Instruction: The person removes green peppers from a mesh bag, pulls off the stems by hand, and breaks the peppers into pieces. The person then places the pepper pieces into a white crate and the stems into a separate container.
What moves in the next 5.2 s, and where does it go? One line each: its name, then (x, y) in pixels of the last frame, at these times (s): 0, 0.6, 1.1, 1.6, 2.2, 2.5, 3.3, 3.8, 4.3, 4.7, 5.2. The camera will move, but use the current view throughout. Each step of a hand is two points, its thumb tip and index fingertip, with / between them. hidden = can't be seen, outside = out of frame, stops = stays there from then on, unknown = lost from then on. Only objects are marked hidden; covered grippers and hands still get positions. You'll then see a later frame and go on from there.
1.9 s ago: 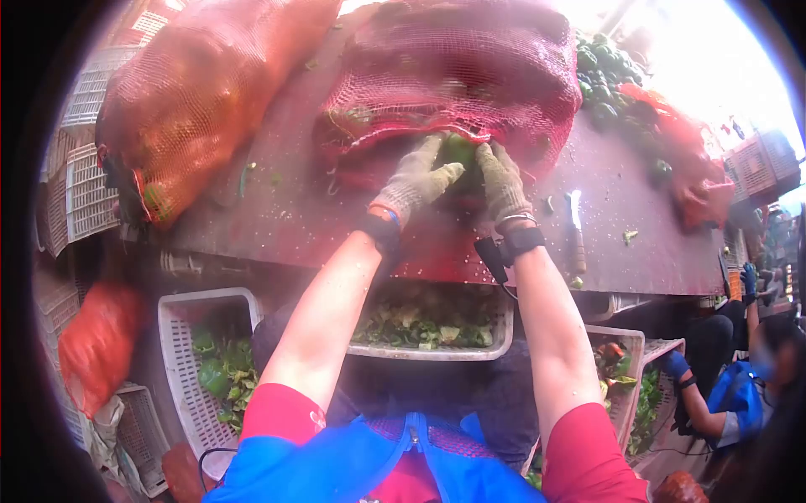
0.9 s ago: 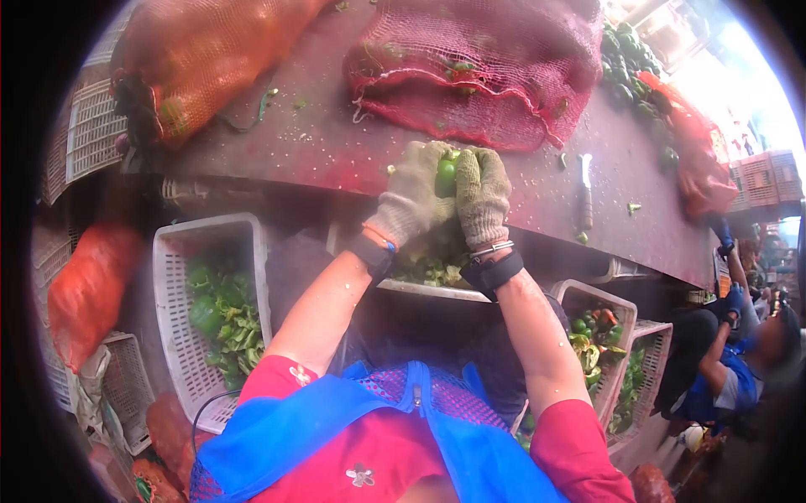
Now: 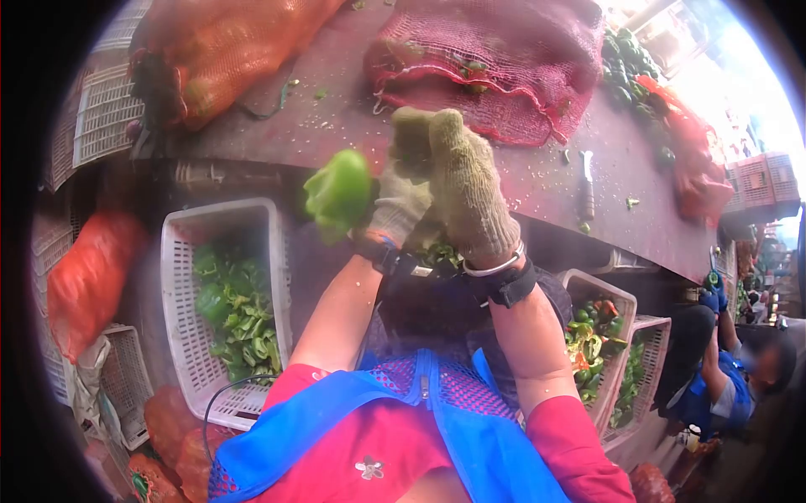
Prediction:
pink mesh bag of peppers: (489, 63) (489, 63) (489, 63) (489, 63) (489, 63) (489, 63) (489, 63) (496, 39) (488, 55) stops
green bell pepper: (443, 167) (429, 168) (413, 164) (432, 166) (439, 160) (430, 164) hidden hidden hidden hidden hidden
large lobed green bell pepper: hidden hidden hidden hidden hidden hidden hidden (407, 60) (437, 107) (441, 134) (448, 143)
left hand: (429, 163)/(423, 145) (432, 168)/(413, 155) (412, 157)/(395, 151) (435, 167)/(416, 157) (447, 161)/(439, 150) (427, 153)/(434, 149) (352, 145)/(354, 111) (424, 57)/(409, 39) (418, 132)/(435, 95) (446, 151)/(422, 102) (449, 140)/(424, 109)
right hand: (433, 116)/(403, 128) (441, 193)/(439, 191) (437, 203)/(431, 195) (435, 179)/(454, 185) (444, 179)/(456, 184) (459, 165)/(451, 173) (452, 177)/(458, 165) (460, 173)/(466, 163) (453, 142)/(464, 131) (442, 156)/(473, 122) (475, 174)/(497, 149)

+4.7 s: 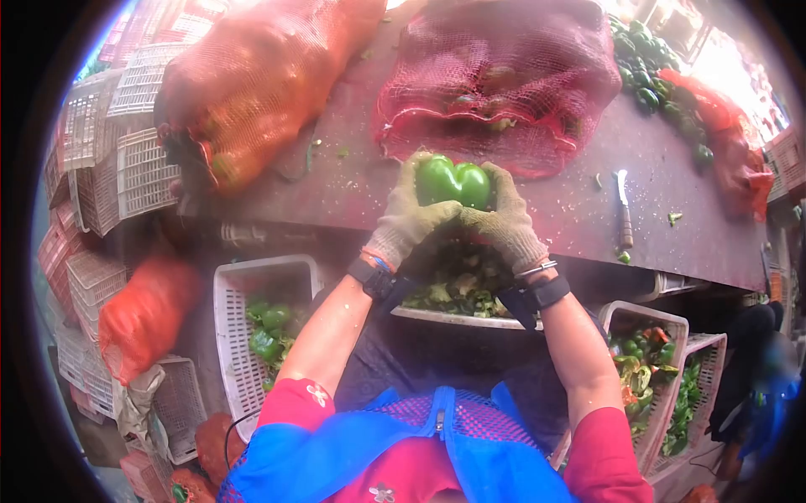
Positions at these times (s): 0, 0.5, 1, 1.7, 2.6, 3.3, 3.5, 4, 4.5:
curved knife with wooden handle: (623, 210) (623, 210) (632, 213) (494, 213) (527, 155) (527, 152) (522, 154) (495, 157) (520, 220)
large lobed green bell pepper: (453, 186) (464, 192) (460, 190) (468, 186) (465, 178) (460, 175) (483, 158) (461, 187) (466, 190)
left hand: (459, 204)/(431, 155) (463, 191)/(436, 161) (457, 175)/(435, 162) (468, 182)/(441, 157) (464, 205)/(441, 168) (434, 179)/(425, 166) (298, 217)/(305, 200) (445, 178)/(435, 151) (446, 186)/(446, 168)
right hand: (456, 210)/(487, 166) (494, 222)/(516, 190) (624, 214)/(622, 219) (487, 227)/(496, 225) (485, 160)/(530, 157) (501, 156)/(512, 159) (494, 156)/(506, 161) (479, 175)/(492, 165) (508, 229)/(510, 222)

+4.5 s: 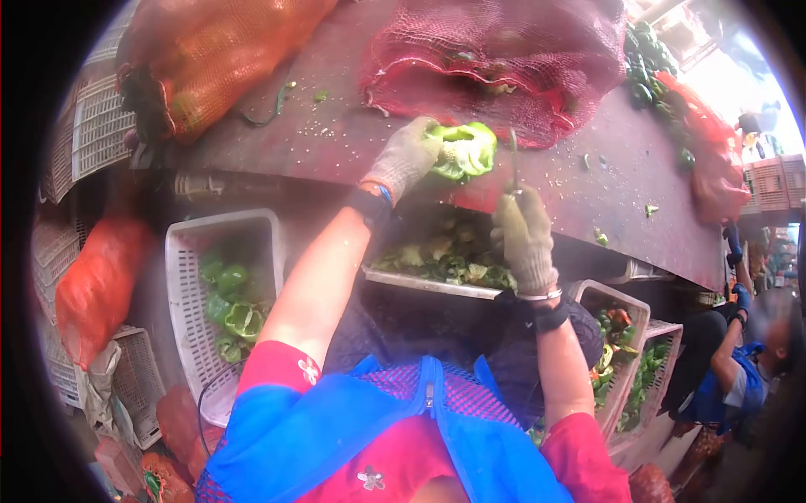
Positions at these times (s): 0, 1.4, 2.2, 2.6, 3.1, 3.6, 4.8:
curved knife with wooden handle: (515, 190) (508, 241) (554, 171) stops
large lobed green bell pepper: (462, 151) (481, 149) (484, 156) (474, 141) (215, 289) (231, 281) (231, 281)
left hand: (437, 144)/(437, 124) (466, 139)/(454, 121) (498, 150)/(492, 131) (474, 134)/(475, 121) (212, 318)/(199, 290) (436, 156)/(458, 153) (447, 269)/(444, 245)
right hand: (505, 199)/(505, 190) (502, 252)/(510, 249) (497, 158)/(490, 152) (510, 148)/(533, 149) (462, 204)/(475, 188) (453, 218)/(481, 168) (398, 171)/(387, 168)

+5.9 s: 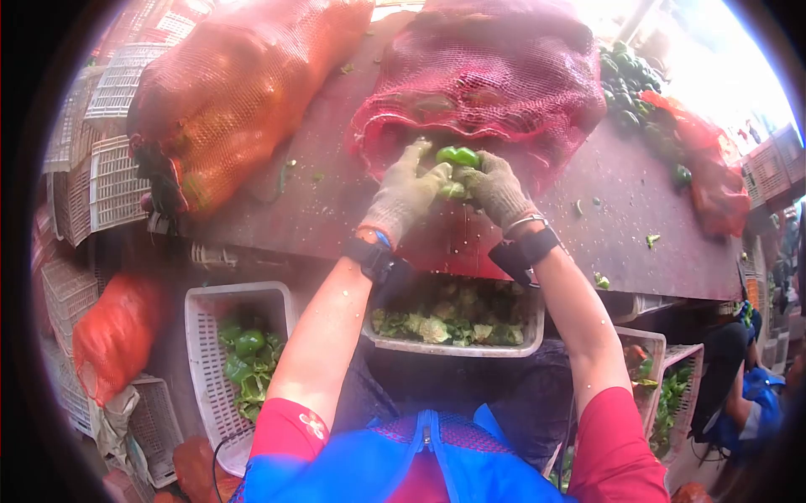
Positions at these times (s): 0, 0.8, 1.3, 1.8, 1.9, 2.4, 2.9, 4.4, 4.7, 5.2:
pink mesh bag of peppers: (481, 88) (481, 88) (481, 88) (481, 88) (481, 88) (486, 70) (476, 35) (464, 37) (474, 55) (492, 86)
small green bell pepper: (457, 169) (433, 239) (217, 310) (232, 386) hidden hidden hidden hidden hidden hidden
large glossy green bell pepper: hidden hidden hidden hidden hidden hidden (431, 112) (426, 165) stops
left hand: (437, 169)/(429, 157) (442, 232)/(450, 219) (225, 307)/(224, 285) (240, 399)/(212, 376) (239, 347)/(214, 320) (401, 88)/(402, 77) (376, 10)/(373, 4) (386, 82)/(371, 110) (391, 64)/(376, 82) (389, 79)/(379, 95)
right hand: (452, 169)/(457, 167) (466, 238)/(458, 247) (455, 266)/(456, 271) (448, 315)/(456, 292) (447, 291)/(454, 266) (470, 128)/(478, 97) (431, 75)/(434, 55) (501, 97)/(508, 70) (507, 94)/(515, 68) (516, 200)/(530, 153)

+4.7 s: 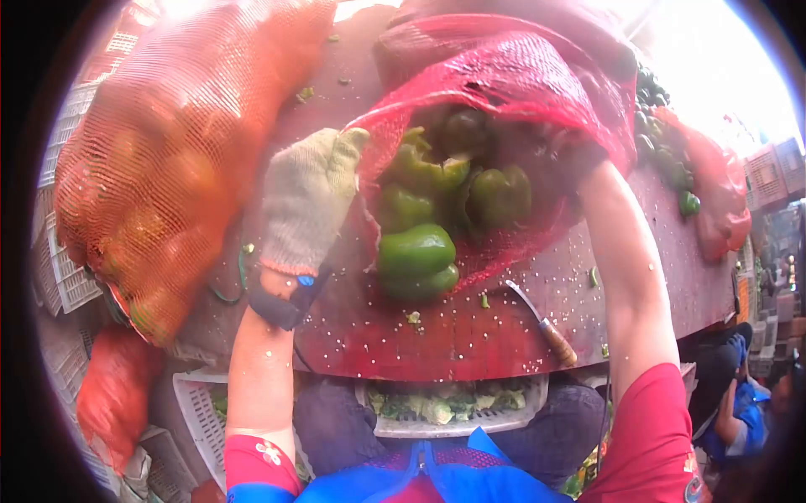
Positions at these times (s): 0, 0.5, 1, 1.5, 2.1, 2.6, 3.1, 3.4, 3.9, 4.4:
pink mesh bag of peppers: (504, 119) (507, 144) (506, 123) (510, 97) (497, 87) (503, 89) (499, 114) (508, 128) (509, 110) (509, 110)
curved knife with wooden handle: (543, 323) (543, 323) (624, 307) (626, 278) stops
large glossy green bell pepper: (417, 262) (417, 262) (417, 262) (417, 262) (417, 262) (417, 262) (454, 295) (465, 294) (465, 294) (467, 288)
small green bell pepper: (403, 209) (403, 209) (403, 209) (403, 209) (403, 209) (403, 209) (416, 268) (418, 291) (425, 346) (434, 347)
left hand: (362, 133)/(340, 159) (360, 149)/(348, 172) (331, 206)/(319, 203) (387, 107)/(420, 97) (437, 107)/(419, 97) (456, 137)/(438, 127) (453, 177)/(435, 156) (459, 205)/(441, 193) (412, 348)/(410, 305) (391, 470)/(371, 428)
right hand: (520, 135)/(531, 97) (535, 307)/(556, 244) (617, 307)/(629, 295) (476, 201)/(477, 157) (567, 114)/(569, 112) (583, 125)/(586, 119) (586, 150)/(589, 136) (585, 184)/(587, 162) (560, 276)/(573, 241) (488, 377)/(526, 320)

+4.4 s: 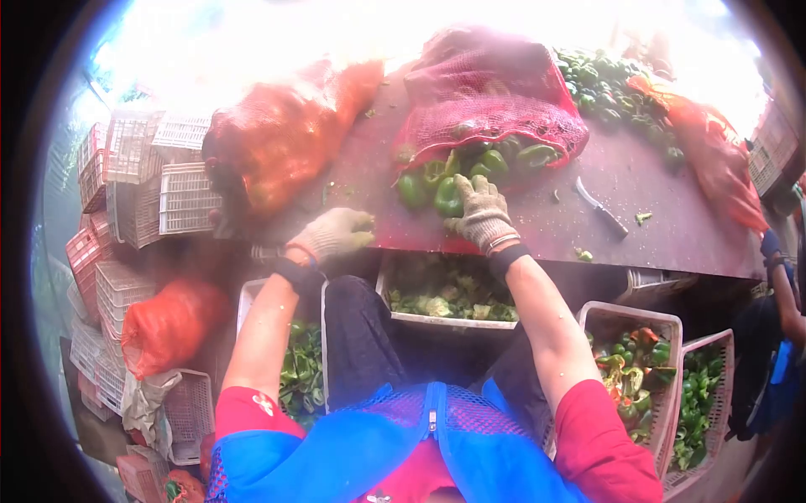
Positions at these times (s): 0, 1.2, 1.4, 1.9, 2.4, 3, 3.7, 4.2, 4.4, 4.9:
large glossy green bell pepper: (453, 196) (471, 213) (469, 211) (458, 196) stops
small green bell pepper: (413, 191) (413, 191) (412, 181) (402, 206) (404, 231) (415, 211) (375, 227) (367, 224) (390, 230) (390, 231)
left hand: (369, 239)/(368, 221) (388, 220)/(381, 211) (424, 186)/(399, 175) (414, 220)/(393, 184) (395, 209)/(421, 215) (407, 213)/(415, 214) (351, 225)/(371, 218) (352, 210)/(373, 206) (365, 219)/(385, 209) (396, 228)/(401, 221)
right hand: (450, 222)/(464, 176) (471, 231)/(499, 196) (468, 227)/(496, 191) (429, 221)/(452, 179) (389, 257)/(404, 203) (415, 207)/(415, 201) (444, 188)/(429, 201) (379, 223)/(374, 245) (408, 223)/(404, 232) (407, 227)/(406, 240)

